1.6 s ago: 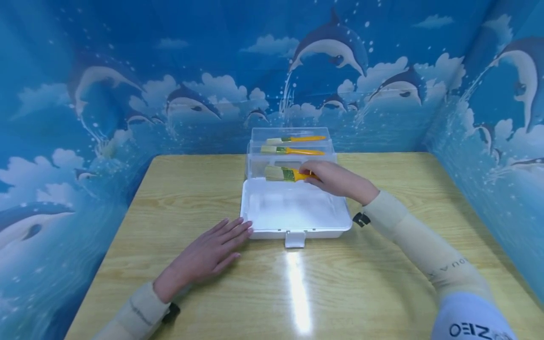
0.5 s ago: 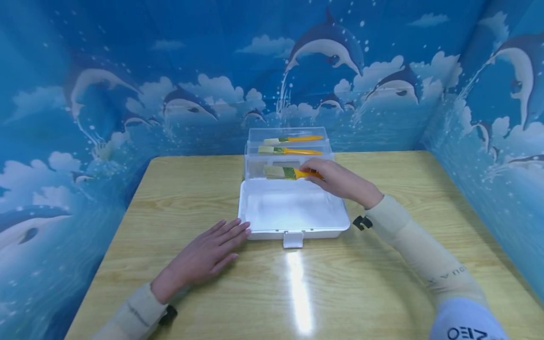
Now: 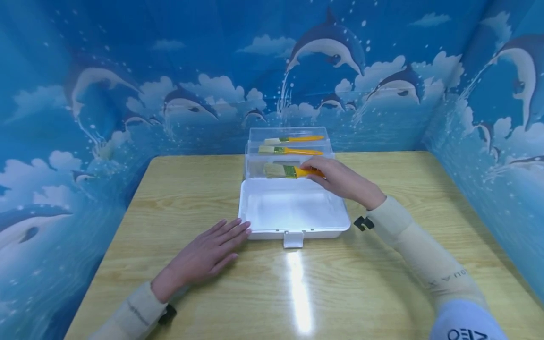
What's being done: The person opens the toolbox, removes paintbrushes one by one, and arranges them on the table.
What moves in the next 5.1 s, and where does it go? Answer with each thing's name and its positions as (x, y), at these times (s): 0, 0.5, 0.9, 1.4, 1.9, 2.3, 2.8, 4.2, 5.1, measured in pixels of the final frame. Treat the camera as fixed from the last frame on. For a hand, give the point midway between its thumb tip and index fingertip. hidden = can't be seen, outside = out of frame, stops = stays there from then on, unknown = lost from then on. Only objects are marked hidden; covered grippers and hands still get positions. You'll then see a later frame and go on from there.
wide paintbrush with orange handle: (299, 172) (303, 172) (308, 171) (315, 172) (325, 173) (332, 174) (338, 175) (360, 175) (363, 179)
right hand: (303, 177) (307, 176) (312, 175) (320, 175) (331, 177) (337, 178) (342, 179) (364, 178) (368, 184)

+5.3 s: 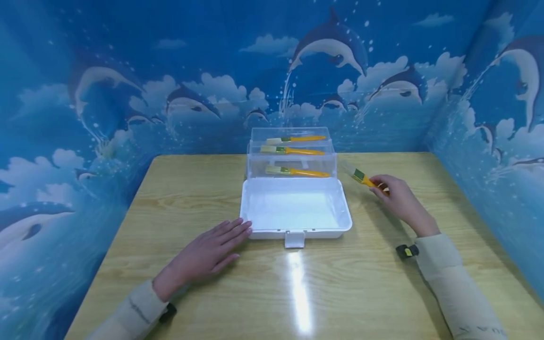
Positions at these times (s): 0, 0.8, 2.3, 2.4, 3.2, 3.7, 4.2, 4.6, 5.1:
wide paintbrush with orange handle: (366, 180) (367, 186) (360, 189) (360, 190) (359, 190) (358, 191) stops
right hand: (369, 185) (371, 190) (361, 192) (360, 192) (360, 193) (358, 195) (358, 196) (359, 194) (361, 190)

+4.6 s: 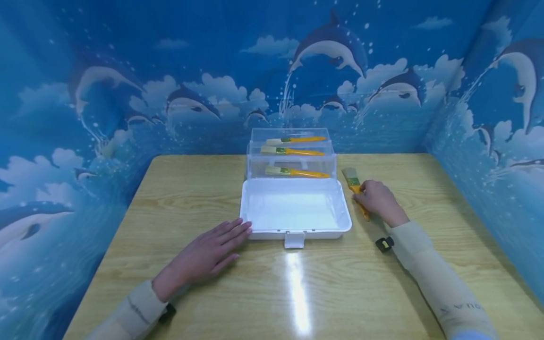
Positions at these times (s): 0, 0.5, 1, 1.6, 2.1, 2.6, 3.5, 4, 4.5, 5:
right hand: (358, 194) (361, 191) (355, 183) (338, 186) (326, 182) (314, 175) (302, 173) (299, 178) (299, 182) (301, 185)

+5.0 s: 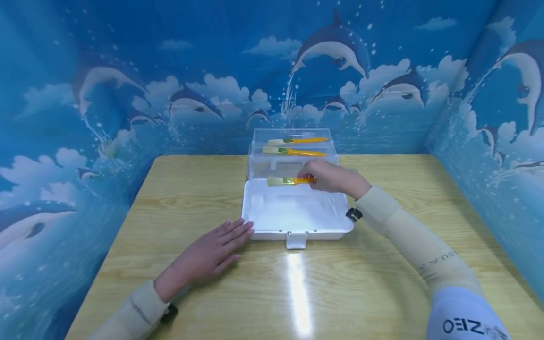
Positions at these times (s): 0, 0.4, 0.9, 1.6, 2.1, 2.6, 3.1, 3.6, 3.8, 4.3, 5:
medium paintbrush with orange handle: (300, 181) (300, 179) (300, 176) (301, 173) (302, 172) (309, 172) (316, 171) (323, 169) (327, 168) (338, 169) (352, 170)
right hand: (303, 185) (303, 185) (301, 180) (302, 176) (305, 174) (311, 175) (317, 173) (326, 172) (329, 172) (340, 172) (355, 174)

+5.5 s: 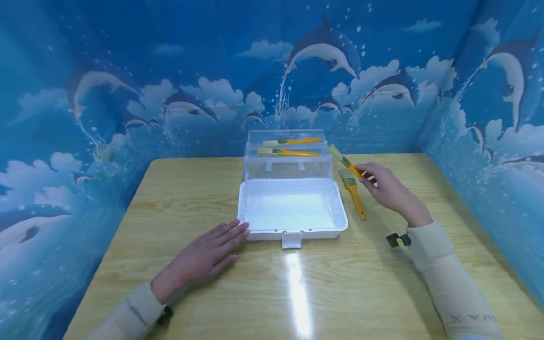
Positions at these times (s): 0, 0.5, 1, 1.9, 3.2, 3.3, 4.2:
medium paintbrush with orange handle: (354, 170) (361, 172) (364, 175) (372, 182) (371, 192) stops
right hand: (357, 174) (363, 175) (367, 179) (373, 185) (371, 193) stops

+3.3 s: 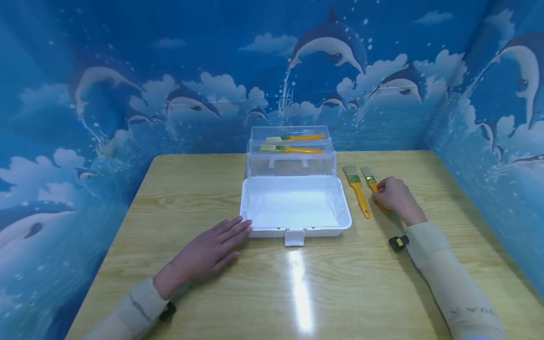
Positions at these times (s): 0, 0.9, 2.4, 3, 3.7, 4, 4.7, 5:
right hand: (376, 192) (376, 195) (347, 165) (322, 152) (307, 148) (303, 148) (297, 151) (298, 151)

